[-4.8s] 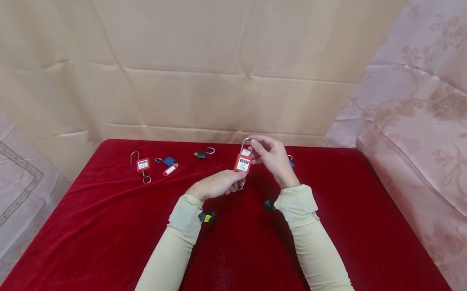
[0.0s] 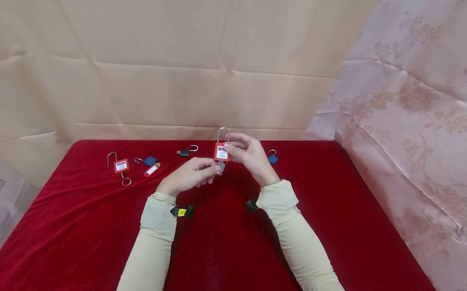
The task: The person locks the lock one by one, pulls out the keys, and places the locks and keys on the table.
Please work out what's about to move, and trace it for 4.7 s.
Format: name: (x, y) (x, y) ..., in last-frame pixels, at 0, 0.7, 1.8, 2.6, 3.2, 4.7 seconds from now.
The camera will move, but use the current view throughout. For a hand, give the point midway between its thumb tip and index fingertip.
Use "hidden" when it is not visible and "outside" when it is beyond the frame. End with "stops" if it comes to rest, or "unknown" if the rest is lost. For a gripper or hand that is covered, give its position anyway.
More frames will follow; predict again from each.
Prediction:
red padlock with white label: (222, 151) (231, 143) (220, 152) (217, 156) (216, 157) (207, 166)
silver key with ring: (220, 166) (224, 176) (210, 195) (204, 205) (206, 197) (206, 196)
left hand: (220, 173) (222, 180) (209, 197) (204, 205) (205, 198) (204, 165)
right hand: (226, 142) (236, 134) (224, 143) (221, 148) (220, 150) (216, 157)

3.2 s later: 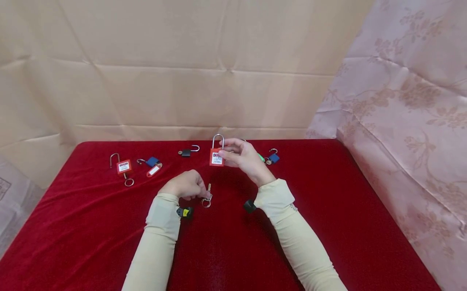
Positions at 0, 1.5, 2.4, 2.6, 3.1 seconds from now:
red padlock with white label: (217, 157) (208, 166) (208, 172) stops
left hand: (207, 198) (205, 164) (205, 171) (205, 172) (216, 166)
right hand: (220, 149) (217, 157) (215, 164) (216, 163) (258, 143)

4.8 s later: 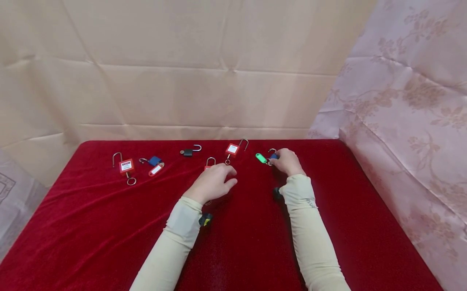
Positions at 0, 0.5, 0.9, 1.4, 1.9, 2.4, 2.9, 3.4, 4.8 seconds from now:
blue padlock: (274, 158) (272, 151) (258, 145) (244, 150) (234, 155) (231, 158) (228, 156) (229, 156) (234, 164)
key with green tag: (263, 159) (261, 157) (254, 162) (239, 165) (232, 165) (228, 172) (227, 176) (222, 174) (226, 181)
left hand: (237, 178) (234, 176) (232, 172) (230, 168) (232, 168) (230, 169) (227, 165) (227, 165) (231, 172)
right hand: (273, 159) (270, 151) (257, 144) (245, 147) (237, 153) (232, 155) (231, 151) (231, 146) (232, 142)

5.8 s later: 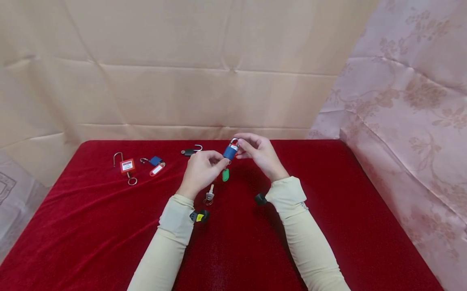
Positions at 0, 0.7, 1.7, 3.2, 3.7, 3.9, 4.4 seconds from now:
key with green tag: (225, 172) (229, 171) (232, 167) (227, 168) (230, 167) (229, 164) (227, 162)
left hand: (228, 161) (231, 161) (231, 158) (231, 157) (234, 157) (232, 154) (230, 151)

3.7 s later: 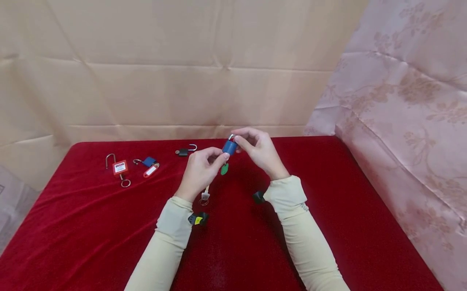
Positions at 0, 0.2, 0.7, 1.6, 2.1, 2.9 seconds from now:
blue padlock: (230, 147) (228, 144) (225, 142) (226, 144) (226, 141) (234, 134)

